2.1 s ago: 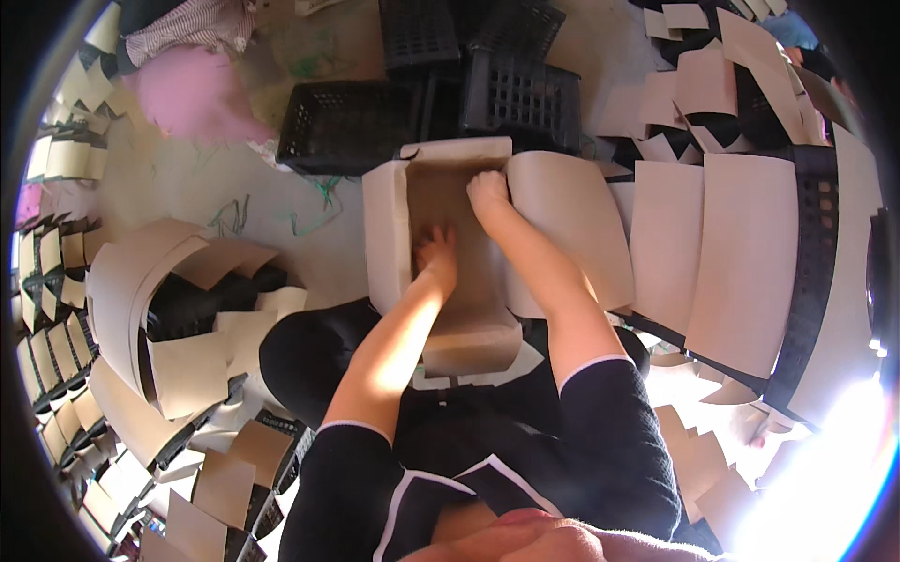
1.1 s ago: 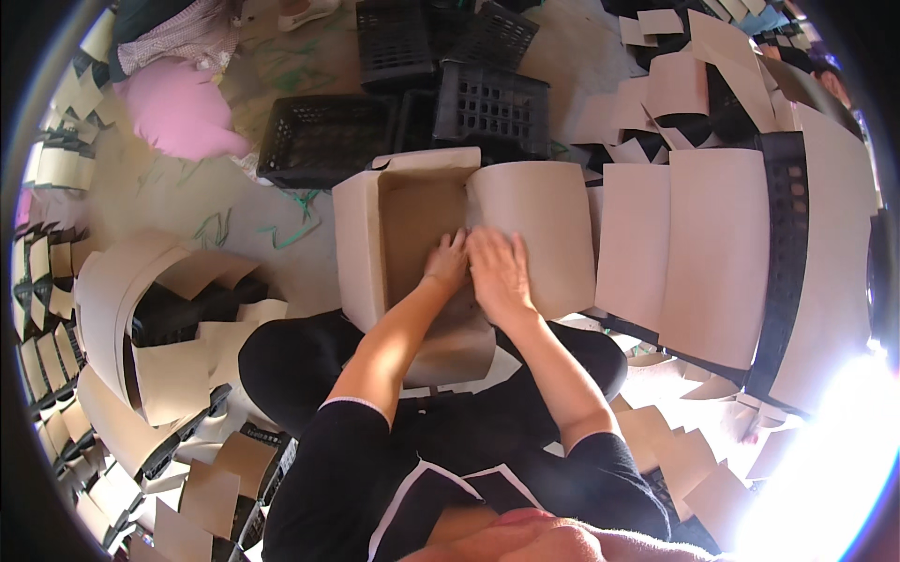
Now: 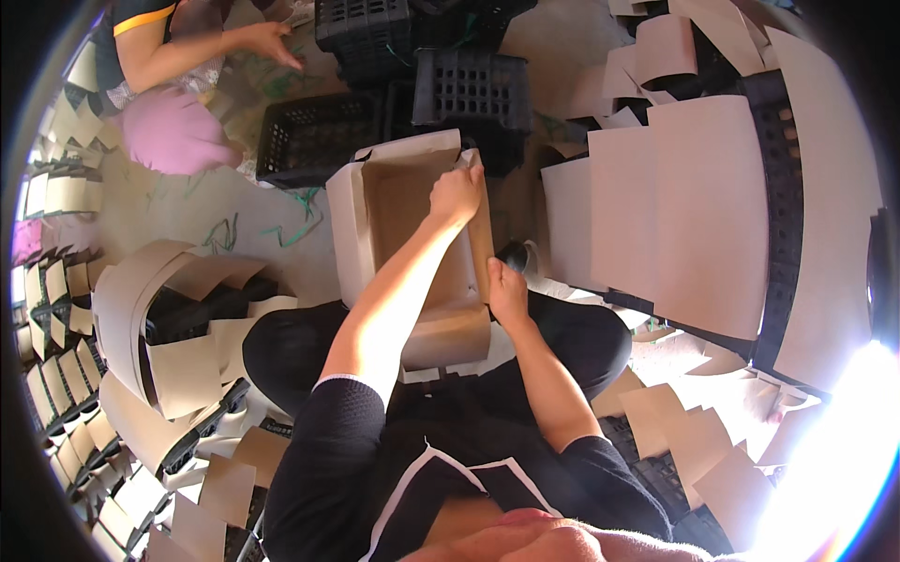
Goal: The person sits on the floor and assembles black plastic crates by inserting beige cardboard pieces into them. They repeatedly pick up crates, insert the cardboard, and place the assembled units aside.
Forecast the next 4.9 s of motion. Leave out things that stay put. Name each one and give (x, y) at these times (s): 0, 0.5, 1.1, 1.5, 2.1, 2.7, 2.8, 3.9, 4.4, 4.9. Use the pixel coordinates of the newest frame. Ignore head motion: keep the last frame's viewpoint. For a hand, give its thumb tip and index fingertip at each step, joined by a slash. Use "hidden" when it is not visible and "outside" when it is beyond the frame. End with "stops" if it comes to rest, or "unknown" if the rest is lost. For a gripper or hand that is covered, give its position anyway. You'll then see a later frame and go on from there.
folded beige cardboard crate liner: (413, 236) (414, 229) (425, 220) (421, 220) (424, 216) (429, 225) (425, 225) (431, 236) (430, 233) (407, 240)
black plastic crate: (471, 91) (471, 91) (471, 91) (471, 91) (471, 91) (471, 91) (471, 91) (466, 97) (525, 68) (419, 213)
left hand: (478, 168)/(468, 183) (476, 295)/(474, 296) (404, 314)/(402, 297) (405, 311)/(400, 289) (409, 308)/(404, 288) (410, 311)/(410, 286) (410, 314)/(411, 283) (391, 289)/(375, 259) (402, 286)/(384, 255) (376, 249)/(403, 240)
right hand: (494, 259)/(489, 269) (493, 250)/(493, 248) (473, 301)/(475, 291) (463, 304)/(473, 277) (465, 296)/(476, 278) (474, 298)/(483, 282) (475, 300)/(483, 282) (466, 60)/(484, 46) outside (542, 323)/(537, 319)

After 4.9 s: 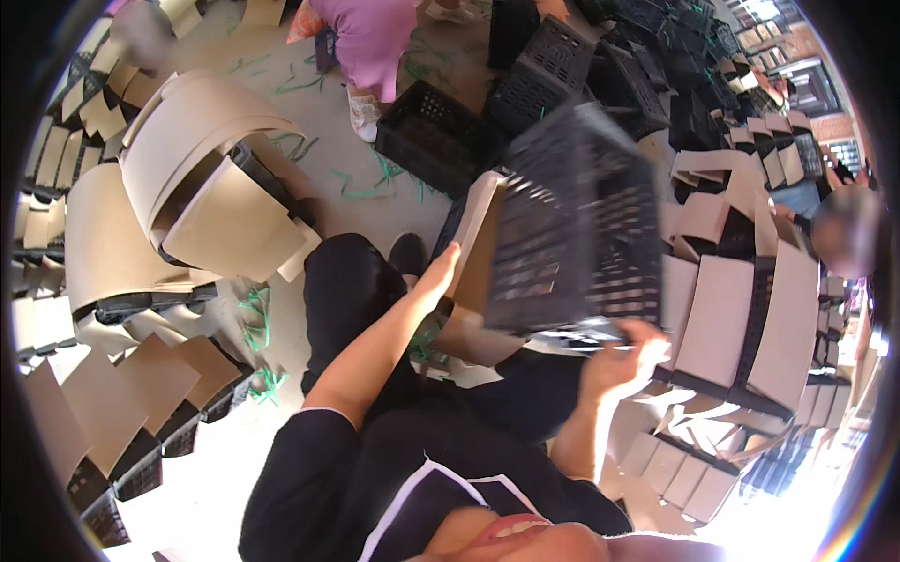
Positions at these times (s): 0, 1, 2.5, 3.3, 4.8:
folded beige cardboard crate liner: (474, 253) (441, 239) stops
black plastic crate: (579, 232) (550, 250) (535, 254) stops
left hand: (455, 244)/(470, 251) (510, 270)/(509, 210) (244, 165)/(237, 164) (177, 145)/(180, 145) (258, 138)/(240, 114)
right hand: (614, 333)/(623, 323) (599, 308)/(597, 290) (607, 334)/(613, 318) (578, 325)/(574, 315) (557, 326)/(558, 312)

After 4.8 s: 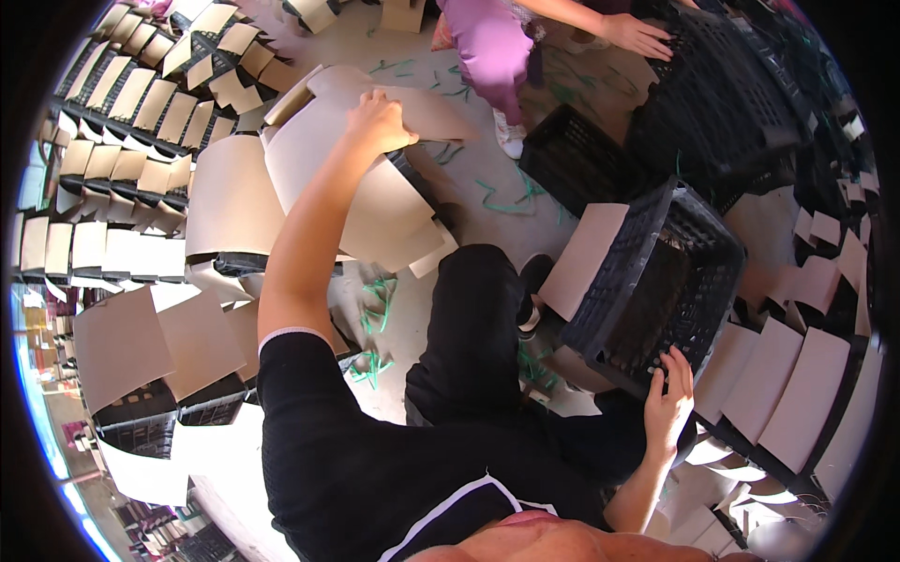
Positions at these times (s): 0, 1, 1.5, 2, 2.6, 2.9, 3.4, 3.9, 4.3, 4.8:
black plastic crate: (658, 292) (662, 288) (664, 288) (677, 281) stops
long beige cardboard strip: (337, 126) (339, 135) (335, 130) (353, 126) (346, 124) (352, 125) (354, 124) (359, 121) (357, 122) (345, 128)
long beige cardboard strip: hidden hidden hidden hidden hidden (463, 106) (469, 108) (472, 103) (470, 104) (476, 77)
left hand: (410, 137)/(393, 112) (454, 156)/(455, 143) (471, 141)/(470, 136) (469, 99)/(464, 97) (458, 129)/(455, 119) (451, 115)/(446, 110) (452, 113)/(449, 105) (467, 124)/(453, 101) (476, 125)/(450, 100) (416, 94)/(408, 99)
right hand: (664, 373)/(669, 359) (659, 379)/(661, 366) (659, 378)/(662, 367) (658, 349)/(661, 336) (450, 103)/(443, 95) (463, 97)/(452, 103) (469, 100)/(462, 113) (471, 101)/(464, 104) (468, 102)/(465, 103) (501, 88)/(498, 94)

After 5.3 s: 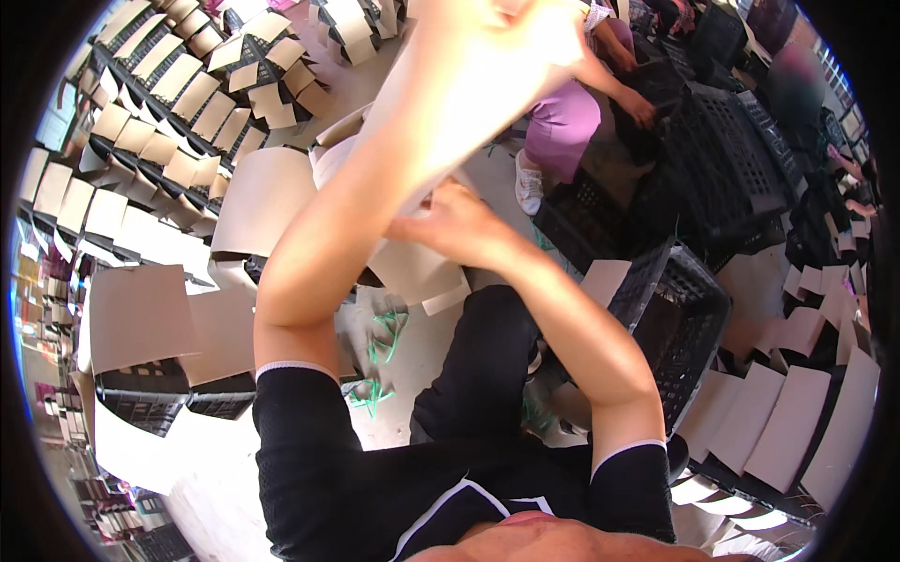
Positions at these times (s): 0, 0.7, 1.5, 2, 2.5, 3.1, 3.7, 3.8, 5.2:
long beige cardboard strip: (471, 91) (643, 299) (589, 316) (672, 340) (656, 343) (654, 319) (649, 328) (648, 326) (636, 318)
long beige cardboard strip: (468, 145) (387, 159) stops
left hand: (597, 20)/(585, 7) (541, 317)/(555, 325) (599, 336)/(626, 300) (713, 265)/(707, 265) (670, 344)/(695, 299) (624, 413)/(652, 396) (597, 385)/(599, 383) stops
right hand: (386, 221)/(401, 160) (761, 302)/(748, 281) (728, 295)/(721, 296) (716, 407)/(693, 392) (637, 434)/(634, 436) (632, 430)/(632, 428) (648, 425)/(654, 414) (644, 422)/(650, 411) (613, 412)/(616, 408)

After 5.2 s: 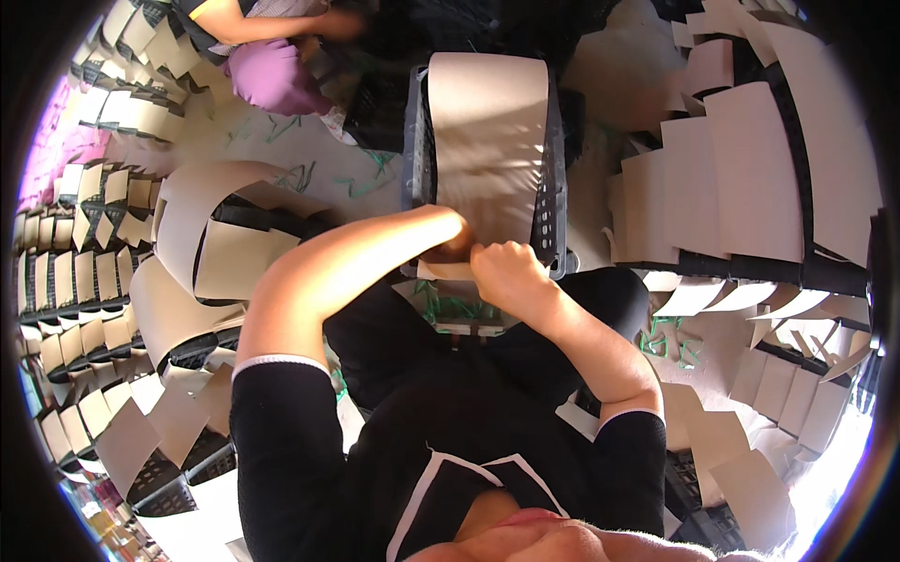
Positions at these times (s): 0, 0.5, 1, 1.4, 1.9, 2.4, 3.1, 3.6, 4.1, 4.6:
black plastic crate: (485, 176) (485, 176) (485, 176) (485, 176) (485, 176) (485, 176) (506, 199) (538, 172) stops
long beige cardboard strip: (487, 162) (487, 171) (486, 179) (487, 197) (493, 195) (494, 212) (495, 203) (473, 189) stops
left hand: (469, 257)/(488, 249) (488, 259)/(509, 242) (484, 273)/(509, 252) (500, 174)/(507, 158) (503, 148)/(498, 121) (500, 151)/(500, 124) (470, 90)/(471, 81) (284, 281)/(279, 274) (234, 322)/(228, 321) (230, 323)/(221, 329)
right hand: (493, 274)/(494, 268) (503, 159)/(488, 137) (480, 151)/(477, 128) (499, 126)/(503, 128) (470, 106)/(460, 97) (462, 83)/(483, 75) (521, 84)/(532, 73) (545, 78)/(537, 41) (543, 124)/(534, 94) (532, 143)/(524, 116)

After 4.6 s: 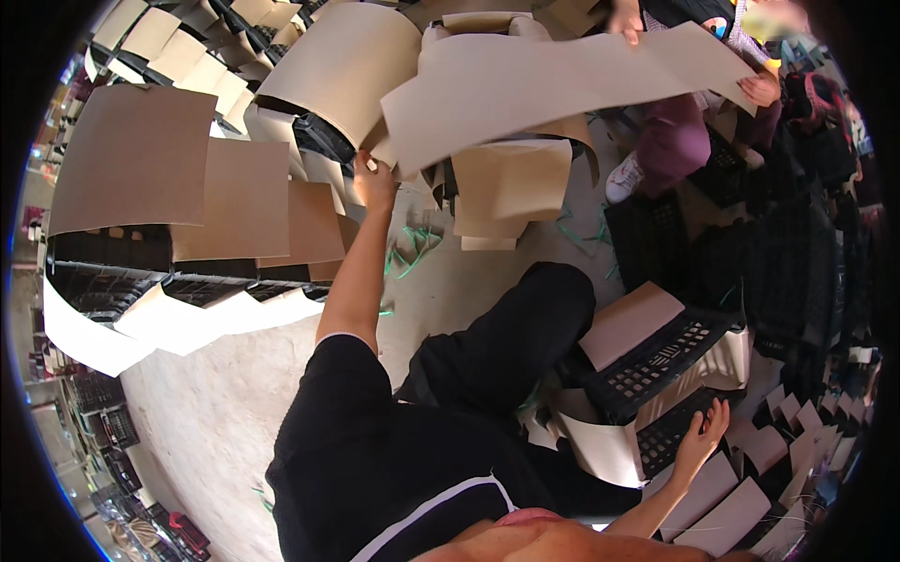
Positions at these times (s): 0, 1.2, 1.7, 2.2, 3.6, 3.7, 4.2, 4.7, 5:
wide beige cardboard sheet: (342, 77) (351, 71) (355, 82) (753, 270) (695, 431) (696, 428) (701, 409) (701, 399) (698, 402)
left hand: (377, 159)/(361, 148) (374, 134)/(359, 135) (329, 74)/(330, 79) (777, 378)/(780, 370) (698, 373)/(717, 345) unknown
right hand: (703, 415)/(717, 400) (691, 416)/(703, 400) (686, 419)/(696, 403) (680, 474)/(725, 404) (692, 560)/(703, 537) (689, 541)/(697, 512) (683, 431)/(691, 424) (701, 345)/(683, 358) (705, 334)/(687, 347)

